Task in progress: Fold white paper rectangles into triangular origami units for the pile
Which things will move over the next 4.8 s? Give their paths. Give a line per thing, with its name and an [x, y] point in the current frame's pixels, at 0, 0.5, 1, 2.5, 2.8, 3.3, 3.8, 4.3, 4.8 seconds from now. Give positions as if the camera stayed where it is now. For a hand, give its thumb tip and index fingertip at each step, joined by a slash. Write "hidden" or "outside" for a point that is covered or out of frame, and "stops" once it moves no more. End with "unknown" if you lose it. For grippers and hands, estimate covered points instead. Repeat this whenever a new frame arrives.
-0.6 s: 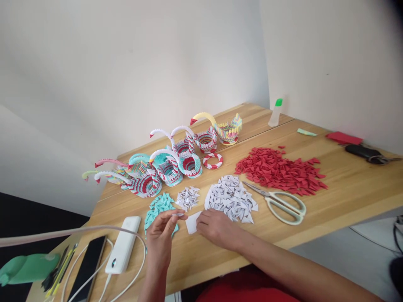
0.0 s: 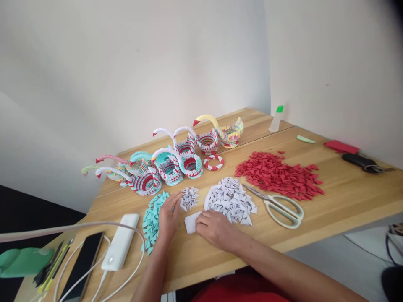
folded white triangular origami unit: [182, 194] hidden hidden [172, 190] stops
white paper rectangle: [193, 222] [193, 222] [193, 222] [193, 222] [193, 222] [194, 211] [185, 192] [190, 199] [193, 198]
left hand: [179, 200]/[183, 194] [171, 200]/[175, 195] [172, 200]/[175, 194] [179, 198]/[183, 197] [178, 198]/[182, 195] [189, 214]/[193, 213] [177, 195]/[182, 204] [183, 199]/[187, 203] [189, 202]/[192, 199]
right hand: [197, 228]/[201, 231] [196, 228]/[199, 232] [196, 228]/[200, 232] [196, 228]/[198, 231] [196, 228]/[198, 231] [197, 211]/[191, 201] [199, 192]/[188, 189] [191, 199]/[192, 201] [195, 197]/[194, 189]

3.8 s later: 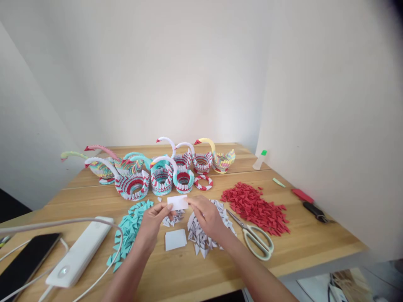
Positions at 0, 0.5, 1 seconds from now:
white paper rectangle: [178, 203] [179, 212] [181, 212]
left hand: [172, 204]/[174, 214] [176, 210]/[178, 215] [181, 214]/[183, 212]
right hand: [194, 206]/[185, 200] [184, 211]/[183, 213] [187, 211]/[187, 202]

